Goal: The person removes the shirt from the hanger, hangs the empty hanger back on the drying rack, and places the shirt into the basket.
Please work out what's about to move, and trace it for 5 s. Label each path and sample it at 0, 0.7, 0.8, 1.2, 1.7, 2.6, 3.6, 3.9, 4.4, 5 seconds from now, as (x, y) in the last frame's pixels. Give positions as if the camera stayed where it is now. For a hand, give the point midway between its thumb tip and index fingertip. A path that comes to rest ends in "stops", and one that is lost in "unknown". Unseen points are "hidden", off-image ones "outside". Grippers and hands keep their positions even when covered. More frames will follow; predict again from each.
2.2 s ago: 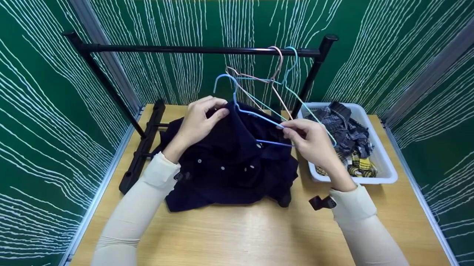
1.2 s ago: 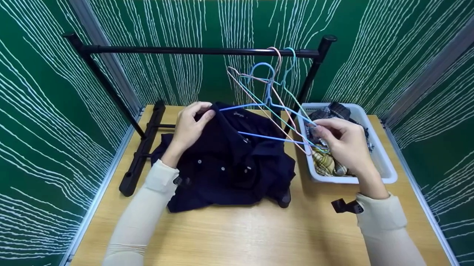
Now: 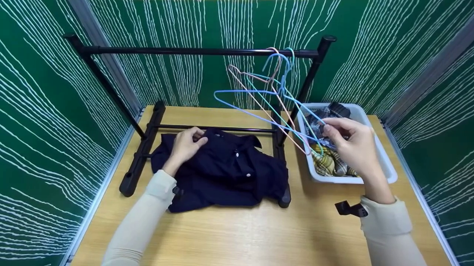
blue wire hanger: (277, 107) (276, 101) (275, 101) (271, 98) (268, 96) (258, 87) (259, 94) (264, 95) (269, 95) (269, 96)
left hand: (215, 135) (185, 61) (183, 50) (186, 41) (184, 51) stops
right hand: (332, 123) (326, 123) (325, 123) (321, 122) (311, 119) (289, 107) (290, 120) (298, 119) (309, 119) (314, 124)

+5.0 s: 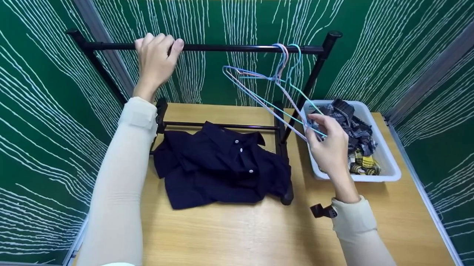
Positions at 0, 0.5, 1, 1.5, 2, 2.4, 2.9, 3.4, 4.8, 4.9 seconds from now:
navy button-up shirt: (221, 166) (221, 166) (221, 166) (221, 166) (221, 165) (220, 165) (223, 163) (228, 163) (238, 156) (242, 156)
left hand: (187, 46) (188, 35) (179, 77) (192, 146) (201, 158) (196, 156) (212, 160) (222, 167) (238, 155) (242, 154)
right hand: (318, 121) (289, 140) (283, 150) (281, 161) (271, 168) (265, 172) (265, 170) (259, 172) (270, 159) (272, 159)

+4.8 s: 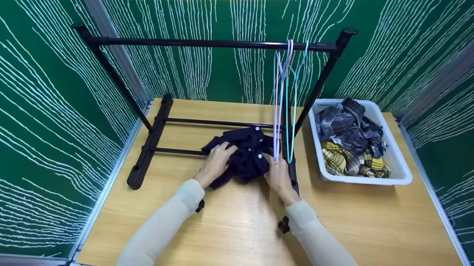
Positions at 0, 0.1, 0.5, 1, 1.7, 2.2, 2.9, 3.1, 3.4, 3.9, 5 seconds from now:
navy button-up shirt: (243, 155) (247, 155) (272, 164) (309, 168) (377, 150) (387, 126) (361, 135) (360, 138) (357, 137) stops
left hand: (243, 153) (248, 153) (268, 158) (299, 166) (362, 151) (380, 127) (363, 146) (364, 152) (358, 157) (354, 153) (360, 162)
right hand: (275, 159) (278, 159) (299, 167) (335, 171) (418, 163) (423, 129) (386, 142) (377, 145) (375, 149) (373, 156) (376, 158)

